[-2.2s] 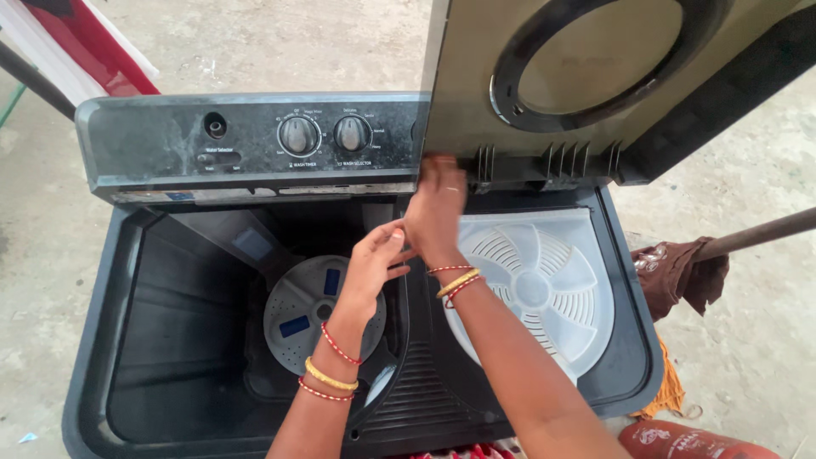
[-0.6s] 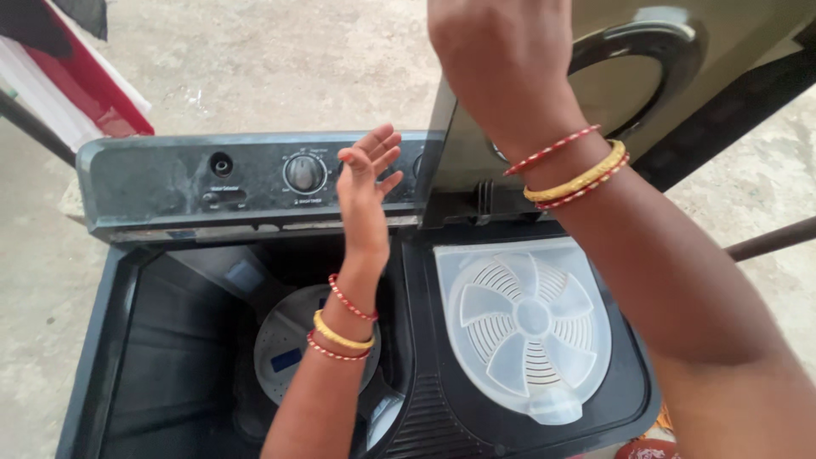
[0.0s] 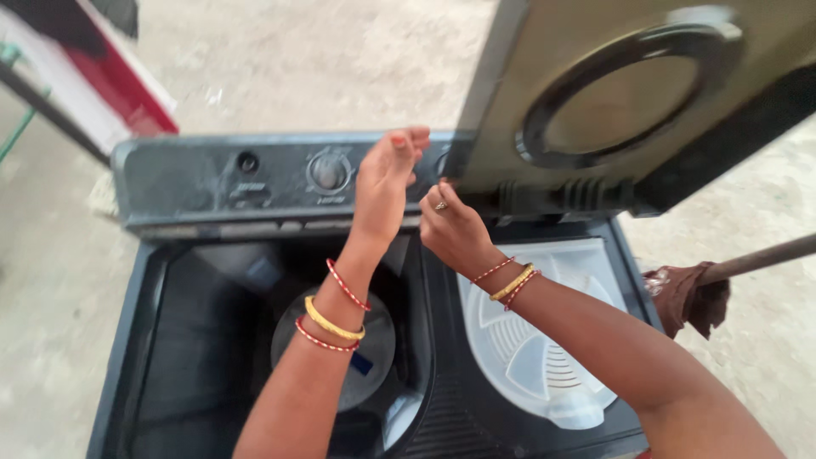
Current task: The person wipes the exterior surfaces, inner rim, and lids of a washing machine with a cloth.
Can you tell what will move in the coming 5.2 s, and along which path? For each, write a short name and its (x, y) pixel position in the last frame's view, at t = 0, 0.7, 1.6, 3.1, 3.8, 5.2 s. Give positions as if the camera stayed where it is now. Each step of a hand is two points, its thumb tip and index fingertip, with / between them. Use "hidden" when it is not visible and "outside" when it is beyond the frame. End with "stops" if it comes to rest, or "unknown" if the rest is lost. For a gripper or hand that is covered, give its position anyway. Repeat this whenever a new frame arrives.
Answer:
orange wiping cloth: hidden outside outside outside outside (679, 333)
grey spin tub lid with silver ring: (621, 96) (646, 134) (685, 330) (629, 329) (614, 338) (561, 305)
left hand: (397, 134)/(422, 129) (551, 115)/(522, 42) outside/(478, 387) outside/(487, 378) outside/(481, 411) (497, 420)/(454, 372)
right hand: (432, 215)/(437, 201) outside outside outside outside (648, 356)/(668, 332)

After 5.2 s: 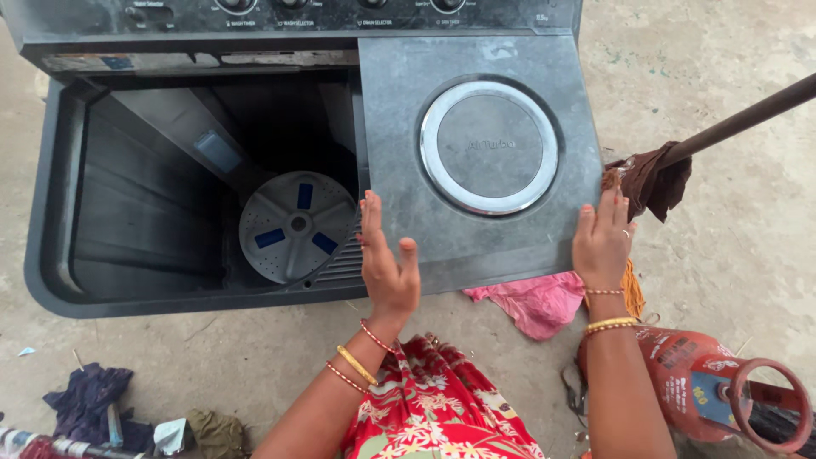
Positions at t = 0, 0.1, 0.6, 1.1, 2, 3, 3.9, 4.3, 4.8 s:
orange wiping cloth: (612, 186) (608, 189) (409, 261) (361, 196) (358, 167) (516, 242) (554, 108) (529, 98) (468, 191)
grey spin tub lid with silver ring: (490, 147) (491, 146) (484, 151) (474, 159) (483, 167) (490, 168) stops
left hand: (408, 236)/(372, 199) (386, 235)/(364, 199) (338, 238)/(335, 207) (353, 257)/(335, 212) (365, 257)/(341, 221) (480, 252)/(446, 203) (517, 206)/(473, 155) (513, 202)/(465, 157) (470, 202)/(431, 168)
right hand: (580, 209)/(604, 189) (570, 212)/(600, 192) (384, 285)/(383, 254) (357, 233)/(350, 184) (350, 197)/(354, 149) (481, 255)/(501, 233) (543, 116)/(555, 86) (519, 111)/(530, 85) (461, 230)/(447, 195)

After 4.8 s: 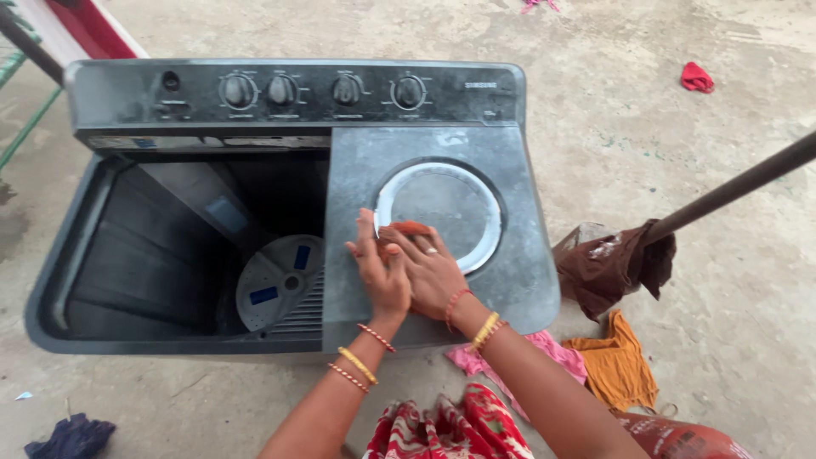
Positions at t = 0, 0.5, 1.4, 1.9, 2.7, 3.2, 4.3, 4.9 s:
orange wiping cloth: (405, 237) (463, 189) (444, 196) (439, 279) (462, 237) (458, 228) (461, 234) (424, 250)
left hand: (394, 244)/(367, 215) (400, 242)/(372, 213) (413, 244)/(387, 212) (411, 242)/(390, 212) (406, 242)/(389, 219) (424, 250)/(425, 247) (404, 223)/(404, 225) (367, 212)/(366, 219)
right hand: (397, 271)/(387, 240) (434, 199)/(460, 177) (422, 212)/(446, 192) (439, 302)/(439, 277) (484, 217)/(500, 207) (457, 245)/(460, 221) (470, 250)/(473, 223) (424, 253)/(419, 236)

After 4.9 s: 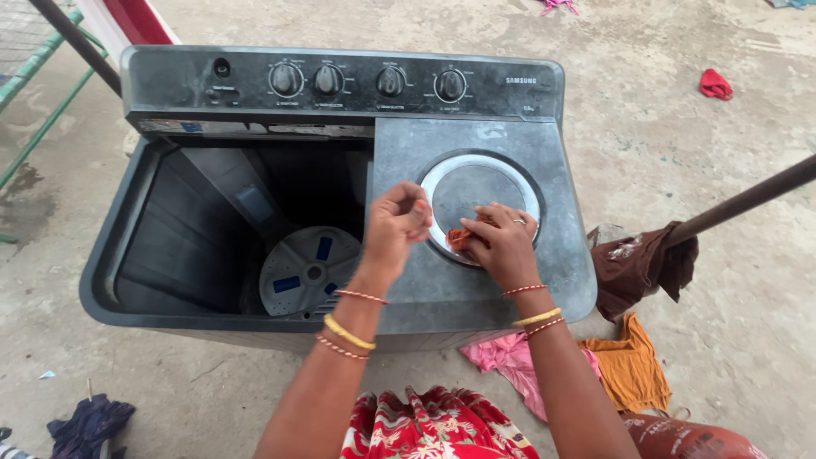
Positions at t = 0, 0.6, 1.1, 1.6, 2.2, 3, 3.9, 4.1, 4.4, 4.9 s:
orange wiping cloth: (468, 238) (464, 233) (464, 239) (465, 234) (422, 222) (437, 259) (551, 185) (553, 133) (420, 124) (505, 112)
left hand: (424, 198)/(423, 205) (382, 219)/(372, 198) (441, 215)/(441, 218) (395, 195)/(386, 194) (229, 244)/(224, 233) (298, 243)/(282, 214) (456, 190)/(421, 160) (449, 176)/(394, 149) (425, 169)/(367, 152) (415, 167)/(377, 150)
right hand: (468, 241)/(465, 224) (468, 234)/(463, 214) (466, 242)/(466, 220) (473, 238)/(470, 228) (419, 216)/(417, 202) (412, 263)/(425, 236) (528, 204)/(558, 169) (519, 152)/(557, 121) (391, 160)/(422, 112) (489, 139)/(512, 100)

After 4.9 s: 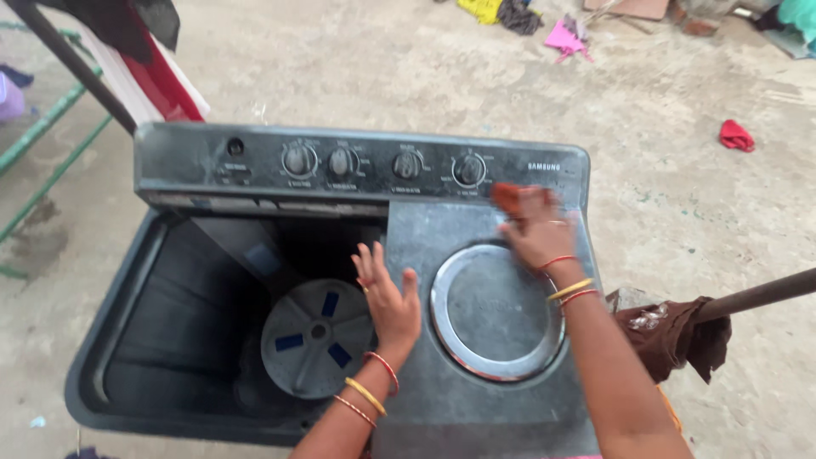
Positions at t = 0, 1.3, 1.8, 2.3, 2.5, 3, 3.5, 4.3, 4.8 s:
orange wiping cloth: (514, 199) (424, 138) (476, 128) (488, 150) (484, 149) (557, 159) (409, 207) (492, 219) (424, 155)
left hand: (413, 268)/(375, 245) (407, 196)/(373, 182) (413, 195)/(383, 181) (423, 198)/(391, 184) (425, 198)/(392, 184) (428, 202)/(393, 187) (423, 202)/(397, 185) (418, 204)/(374, 189) (394, 204)/(363, 188)
right hand: (495, 228)/(522, 186) (384, 184)/(423, 129) (453, 147)/(472, 127) (456, 185)/(503, 149) (436, 178)/(490, 148) (514, 192)/(564, 156) (409, 248)/(421, 206) (494, 217)/(507, 207) (415, 175)/(408, 168)

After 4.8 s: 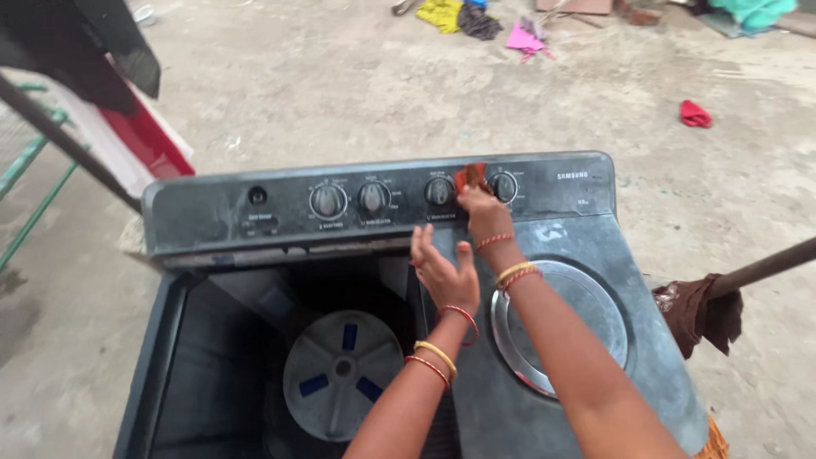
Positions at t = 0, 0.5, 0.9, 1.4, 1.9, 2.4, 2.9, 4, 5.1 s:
orange wiping cloth: (472, 181) (479, 183) (411, 188) (409, 174) (422, 148) (513, 144) (338, 150) (345, 203) (403, 174)
left hand: (467, 240)/(427, 227) (432, 248)/(409, 237) (391, 244)/(382, 229) (377, 222)/(360, 187) (375, 231)/(371, 200) (371, 230)/(372, 201) (341, 219)/(341, 207) (318, 208)/(299, 165) (319, 209)/(331, 189)
right hand: (465, 203)/(456, 196) (463, 215)/(457, 182) (403, 221)/(395, 194) (402, 215)/(391, 182) (411, 177)/(407, 143) (505, 170)/(495, 154) (348, 178)/(325, 162) (340, 239)/(334, 208) (403, 202)/(388, 183)

